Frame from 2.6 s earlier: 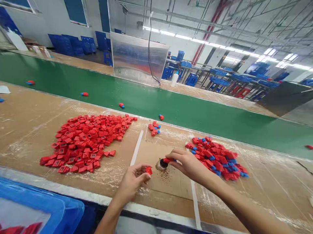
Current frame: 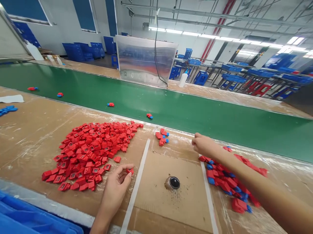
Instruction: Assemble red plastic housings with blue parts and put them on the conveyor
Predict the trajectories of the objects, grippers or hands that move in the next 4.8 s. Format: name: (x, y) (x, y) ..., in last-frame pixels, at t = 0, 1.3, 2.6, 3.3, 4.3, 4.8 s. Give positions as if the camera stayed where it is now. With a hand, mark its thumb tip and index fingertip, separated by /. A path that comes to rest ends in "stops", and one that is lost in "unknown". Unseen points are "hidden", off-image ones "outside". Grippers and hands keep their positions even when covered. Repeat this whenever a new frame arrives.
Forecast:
red and blue subassembly: hidden (181, 207) outside hidden hidden hidden
red plastic housing: (131, 171) (160, 197) (160, 206) hidden hidden hidden
red and blue subassembly: (149, 116) (149, 116) (149, 116) (149, 116) (189, 130) (204, 183)
red plastic housing: hidden hidden hidden hidden (129, 171) (142, 186)
left hand: (132, 172)/(134, 167) (165, 205)/(165, 196) (163, 213)/(169, 204) (133, 171)/(130, 159) (131, 172)/(134, 166) (143, 182)/(147, 175)
right hand: (196, 144)/(193, 146) (182, 184)/(178, 181) (169, 211)/(164, 211) (251, 205)/(246, 198) (189, 130)/(189, 129) (192, 167)/(188, 164)

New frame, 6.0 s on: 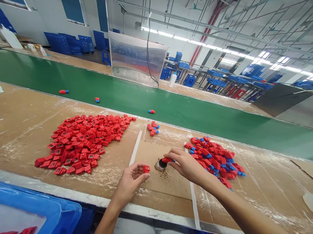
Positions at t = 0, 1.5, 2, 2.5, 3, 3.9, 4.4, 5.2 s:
red and blue subassembly: (167, 160) (175, 177) hidden hidden hidden hidden hidden hidden
red plastic housing: (146, 169) (168, 178) hidden hidden hidden hidden hidden hidden
red and blue subassembly: (152, 112) (152, 112) (152, 112) (164, 128) (179, 146) (166, 161) (165, 164) (157, 176)
red plastic housing: hidden hidden hidden (119, 146) (134, 155) (144, 171) (154, 175) (153, 178)
left hand: (150, 173)/(149, 169) (155, 188)/(158, 169) (121, 140)/(120, 137) (122, 146)/(122, 143) (136, 157)/(137, 153) (147, 174)/(146, 167) (155, 177)/(157, 173) (155, 179)/(159, 175)
right hand: (170, 162)/(164, 159) (178, 178)/(172, 172) (184, 129)/(183, 128) (171, 119)/(171, 117) (178, 151)/(173, 148) (168, 162)/(164, 160) (169, 169)/(164, 162) (161, 180)/(155, 175)

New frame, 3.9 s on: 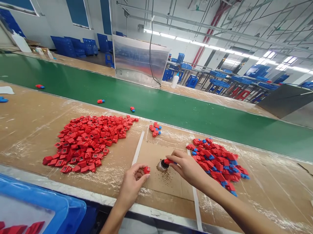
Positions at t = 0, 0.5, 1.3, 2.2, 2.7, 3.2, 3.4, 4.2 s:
red and blue subassembly: (168, 161) (168, 165) (161, 176) hidden hidden hidden hidden hidden
red plastic housing: (146, 170) (156, 174) (156, 177) hidden hidden hidden hidden hidden
red and blue subassembly: (132, 109) (132, 109) (132, 109) (132, 109) (132, 109) (160, 104) (175, 123) (172, 161)
red plastic housing: hidden hidden hidden hidden hidden (127, 143) (135, 150) (155, 174)
left hand: (149, 174)/(148, 167) (157, 176)/(159, 173) (157, 179)/(161, 175) (130, 134)/(125, 127) (126, 135)/(126, 135) (132, 141)/(131, 142) (138, 150)/(140, 147) (158, 179)/(160, 172)
right hand: (170, 163)/(166, 160) (171, 169)/(166, 162) (163, 180)/(158, 175) (212, 156)/(207, 152) (166, 120)/(164, 117) (163, 120)/(164, 119) (176, 139)/(173, 137) (173, 162)/(169, 159)

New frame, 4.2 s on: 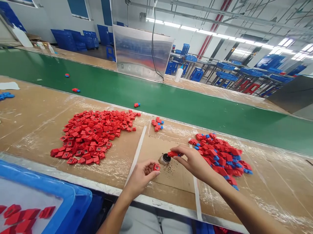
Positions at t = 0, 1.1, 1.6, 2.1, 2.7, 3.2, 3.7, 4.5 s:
red and blue subassembly: (172, 154) (162, 168) (157, 174) (200, 148) hidden hidden hidden hidden
red plastic housing: (156, 167) (158, 172) (155, 175) (191, 152) hidden hidden hidden hidden
red and blue subassembly: (137, 105) (137, 105) (137, 105) (137, 105) (137, 105) (161, 108) (179, 136) (180, 142)
red plastic housing: hidden hidden hidden hidden hidden (126, 145) (131, 152) (146, 158)
left hand: (160, 171)/(161, 165) (161, 179)/(164, 170) (156, 179)/(163, 177) (147, 155)/(148, 145) (132, 131)/(131, 133) (128, 145)/(129, 142) (133, 152)/(135, 145) (150, 161)/(148, 156)
right hand: (174, 156)/(170, 153) (166, 171)/(161, 166) (163, 175)/(159, 179) (199, 153)/(194, 150) (183, 121)/(182, 122) (162, 114)/(163, 114) (175, 139)/(175, 140) (178, 145)/(174, 143)

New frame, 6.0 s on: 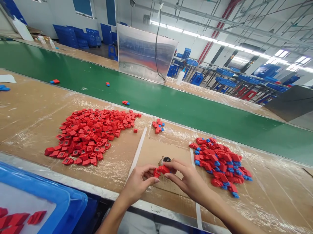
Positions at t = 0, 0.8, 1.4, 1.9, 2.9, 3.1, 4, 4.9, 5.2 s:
red and blue subassembly: (164, 169) (157, 172) hidden hidden hidden hidden hidden hidden hidden
red and blue subassembly: (126, 103) (126, 103) (126, 103) (126, 103) (160, 125) (183, 152) (179, 158) (170, 174) (168, 175)
red plastic housing: hidden hidden hidden (135, 135) (142, 164) (147, 168) (157, 170) (161, 175) (160, 176)
left hand: (159, 179)/(162, 170) (153, 179)/(160, 173) (140, 133)/(138, 127) (137, 135)/(140, 133) (147, 166)/(148, 155) (152, 171)/(151, 162) (159, 175)/(158, 167) (164, 182)/(164, 176) (163, 183)/(165, 178)
right hand: (166, 173)/(162, 167) (160, 176)/(157, 177) (214, 146)/(210, 143) (168, 118)/(167, 116) (160, 127)/(159, 127) (180, 151)/(176, 150) (176, 159)/(173, 157) (170, 175)/(166, 170) (169, 178)/(165, 178)

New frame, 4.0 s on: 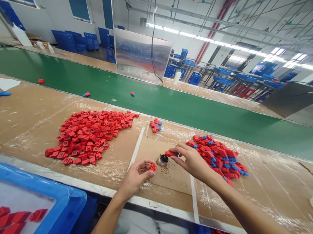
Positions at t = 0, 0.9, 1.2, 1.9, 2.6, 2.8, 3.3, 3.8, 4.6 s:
red and blue subassembly: (170, 153) (163, 168) (162, 171) (167, 167) hidden hidden hidden hidden hidden
red plastic housing: (153, 167) (157, 172) (157, 173) (157, 172) hidden hidden hidden hidden hidden
red and blue subassembly: (133, 94) (133, 94) (133, 94) (133, 94) (133, 94) (133, 94) (152, 93) (184, 137) (174, 154)
red plastic housing: hidden hidden hidden hidden hidden hidden hidden (130, 140) (153, 165)
left hand: (155, 172)/(154, 165) (160, 179)/(161, 173) (160, 180)/(161, 175) (158, 177)/(160, 168) (130, 124)/(131, 123) (129, 128)/(132, 130) (126, 138)/(131, 142) (132, 143)/(134, 142) (157, 168)/(156, 162)
right hand: (171, 156)/(169, 154) (165, 172)/(162, 167) (164, 175)/(161, 175) (168, 170)/(164, 168) (187, 118)/(186, 119) (161, 105)/(161, 105) (152, 104)/(153, 102) (174, 143)/(170, 141) (172, 156)/(169, 154)

